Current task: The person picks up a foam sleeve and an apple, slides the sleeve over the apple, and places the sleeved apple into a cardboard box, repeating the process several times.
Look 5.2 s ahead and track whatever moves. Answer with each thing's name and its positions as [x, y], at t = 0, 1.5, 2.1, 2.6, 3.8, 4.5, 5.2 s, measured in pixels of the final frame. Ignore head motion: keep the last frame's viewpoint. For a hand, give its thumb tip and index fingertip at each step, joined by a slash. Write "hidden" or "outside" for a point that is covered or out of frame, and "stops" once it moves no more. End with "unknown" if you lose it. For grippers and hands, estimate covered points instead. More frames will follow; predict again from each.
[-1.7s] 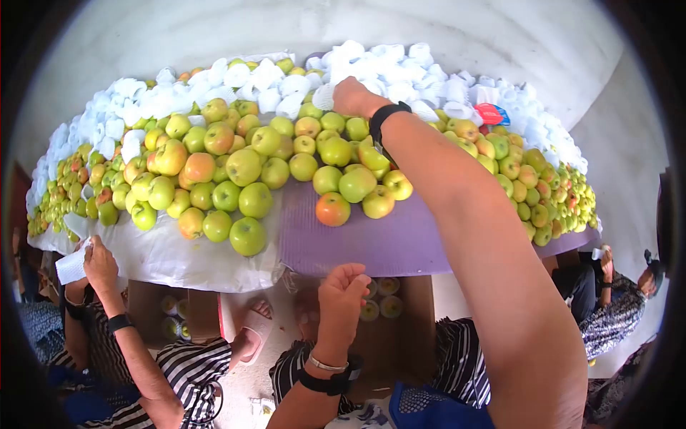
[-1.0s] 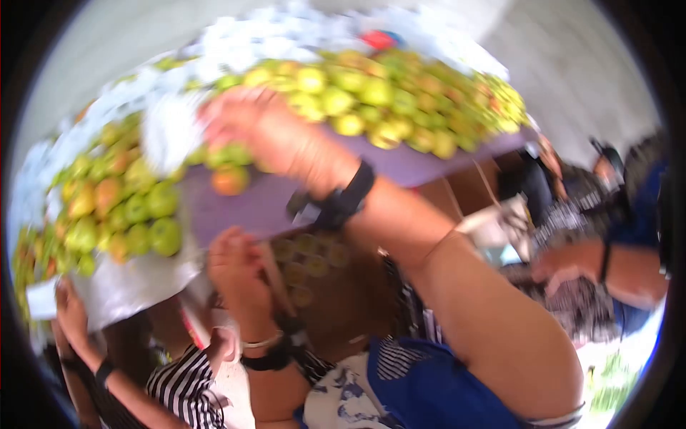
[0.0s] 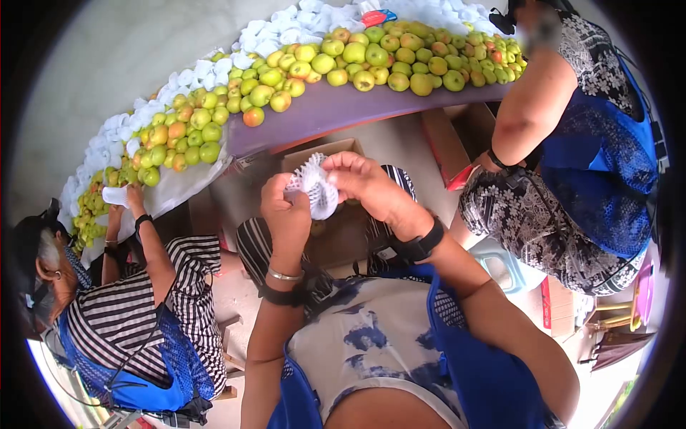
white foam net sleeve: [314, 187] [304, 178] [290, 201] [300, 198] [370, 164] [340, 182] [345, 178]
left hand: [298, 192]/[294, 180] [299, 181]/[288, 176] [277, 190]/[270, 177] [293, 185]/[294, 176] [303, 340]/[303, 342] [311, 339]/[323, 339] [305, 339]/[310, 340]
right hand: [329, 177]/[323, 168] [314, 211]/[312, 176] [316, 217]/[309, 188] [302, 228]/[297, 221] [343, 177]/[347, 187] [318, 208]/[325, 210] [331, 206]/[336, 205]

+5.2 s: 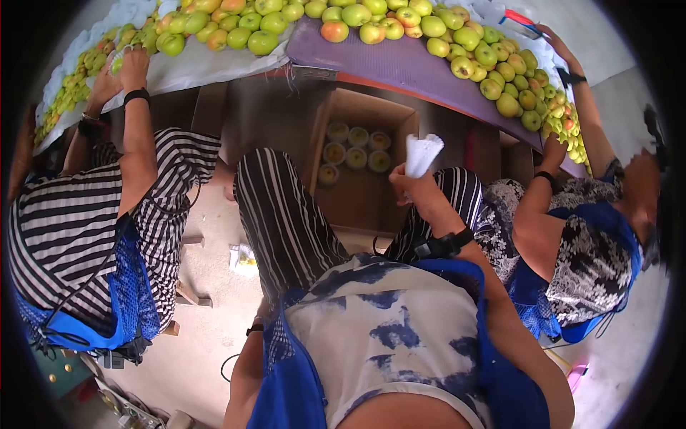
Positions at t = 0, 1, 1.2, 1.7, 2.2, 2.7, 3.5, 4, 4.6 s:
white foam net sleeve: [420, 157] [302, 104] [294, 114] [301, 100] [339, 101] [318, 112] [452, 187] [390, 111] [372, 47]
left hand: [272, 293]/[275, 295] [298, 83]/[299, 79] [291, 95]/[291, 91] [300, 89]/[301, 92] [350, 99]/[354, 100] [324, 94]/[325, 85] [478, 182]/[477, 182] [413, 73]/[404, 100] outside/[368, 14]
right hand: [391, 177]/[394, 177] [350, 262]/[355, 264] [345, 258]/[346, 264] [345, 242]/[345, 248] [340, 233]/[342, 237] [325, 173]/[330, 174] [426, 200]/[423, 195] [361, 116]/[363, 119] [349, 57]/[353, 60]

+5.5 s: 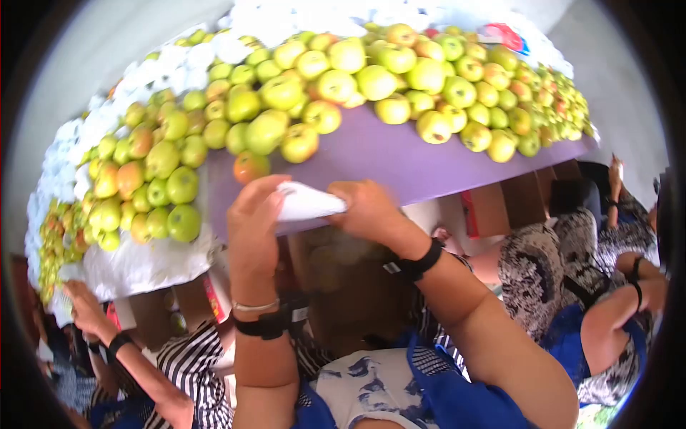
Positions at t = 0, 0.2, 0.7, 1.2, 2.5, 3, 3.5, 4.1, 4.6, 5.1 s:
white foam net sleeve: [307, 203] [319, 189] [307, 189] [290, 181] [329, 186] [327, 172] [339, 169] [331, 150] [335, 168] [332, 169]
yellow-green apple with a brown spot: [434, 127] [434, 127] [432, 125] [422, 144] [395, 187] [357, 186] [358, 178] [352, 159] [327, 185] [328, 182]
left hand: [268, 191]/[281, 178] [295, 199]/[296, 182] [267, 188]/[277, 183] [263, 186]/[265, 181] [321, 184]/[312, 192] [336, 188]/[327, 187] [334, 190]/[335, 184] [338, 198]/[332, 185] [322, 193]/[336, 175] [298, 218]/[303, 203]
right hand: [326, 211]/[335, 204] [333, 203]/[346, 197] [425, 128]/[439, 111] [422, 147]/[429, 128] [423, 227]/[380, 157] [395, 183]/[356, 169] [377, 190]/[355, 163] [349, 188]/[361, 146] [351, 214]/[356, 175] [358, 176]/[358, 165]

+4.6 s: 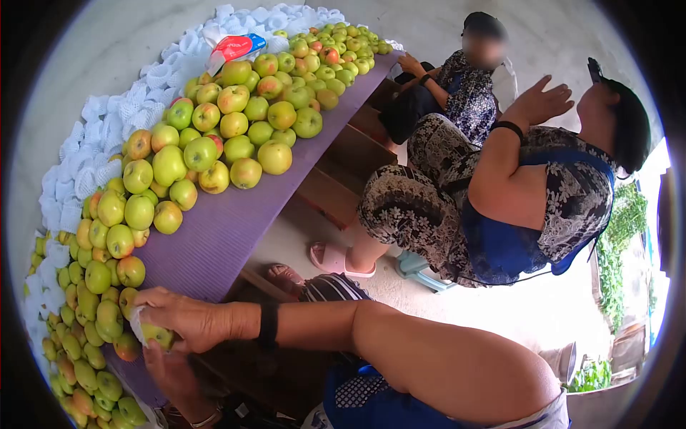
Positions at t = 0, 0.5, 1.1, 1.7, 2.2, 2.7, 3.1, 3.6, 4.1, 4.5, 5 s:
white foam net sleeve: [139, 324] [142, 323] [193, 348] [263, 413] outside outside [274, 390] [265, 375] [267, 381] [272, 400] outside
yellow-green apple with a brown spot: [155, 330] [152, 329] [205, 361] [279, 412] outside outside [281, 394] [268, 377] [270, 383] [275, 401] outside
left hand: [148, 345]/[152, 321] [157, 369]/[151, 356] [220, 375]/[192, 348] [278, 415]/[243, 407] outside/[303, 425] outside/[268, 401] [295, 392]/[271, 382] [287, 374]/[269, 357] [278, 374]/[269, 352] [253, 392]/[262, 367] outside
right hand: [174, 345]/[146, 323] [156, 315]/[147, 310] [223, 357]/[229, 344] outside/[272, 392] outside/[313, 424] outside/[300, 420] [279, 385]/[270, 375] [264, 378]/[260, 365] [267, 386]/[260, 371] [285, 408]/[273, 387] outside/[293, 426]

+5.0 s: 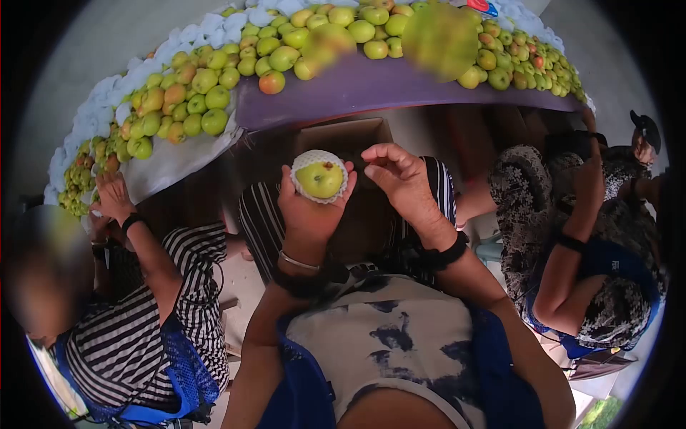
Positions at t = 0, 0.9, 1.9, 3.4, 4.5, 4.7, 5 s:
white foam net sleeve: [319, 176] [352, 168] [362, 175] [355, 163] [361, 162] [362, 163] [369, 161]
yellow-green apple with a brown spot: [319, 178] [358, 184] [366, 181] [352, 173] [357, 168] stops
left hand: [284, 164]/[323, 153] [334, 187]/[334, 167] [341, 192]/[338, 173] [348, 178]/[347, 160] [351, 168]/[349, 151] stops
right hand: [366, 173]/[365, 153] [377, 164]/[355, 165] [357, 196]/[367, 158] [368, 186]/[362, 161] [373, 151]/[377, 141] [371, 153]/[372, 147] [376, 151]/[376, 142]

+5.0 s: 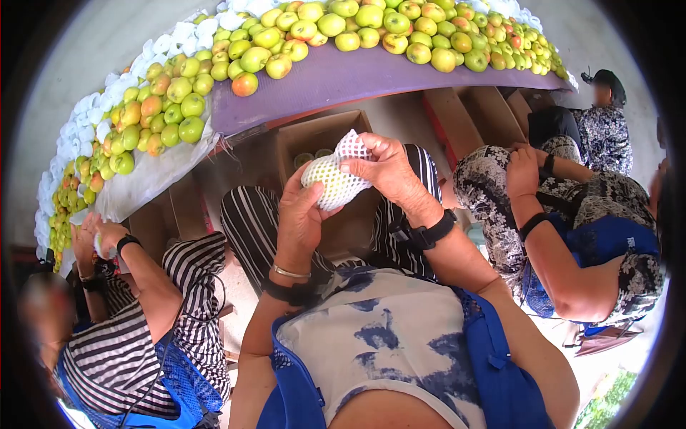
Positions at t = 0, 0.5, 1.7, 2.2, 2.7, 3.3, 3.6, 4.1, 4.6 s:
white foam net sleeve: [337, 176] [316, 179] [321, 181] [338, 199] [337, 205] [315, 194] [324, 193] [319, 190] [317, 149]
yellow-green apple with a brown spot: [328, 183] [316, 183] [321, 184] [340, 201] [339, 208] [313, 193] [324, 190] [319, 187] [320, 145]
left hand: [319, 185]/[314, 164] [315, 182]/[307, 169] [306, 191]/[310, 159] [315, 217]/[327, 178] [311, 221]/[329, 185] [291, 187]/[312, 172] [295, 172]/[323, 167] [298, 179]/[318, 170] [271, 136]/[284, 151]
right hand: [342, 166]/[342, 157] [331, 181]/[319, 167] [335, 180]/[333, 157] [339, 151]/[334, 161] [344, 162]/[340, 171] [346, 172]/[341, 169] [331, 180]/[325, 184] [341, 160]/[325, 174] [327, 132]/[315, 138]

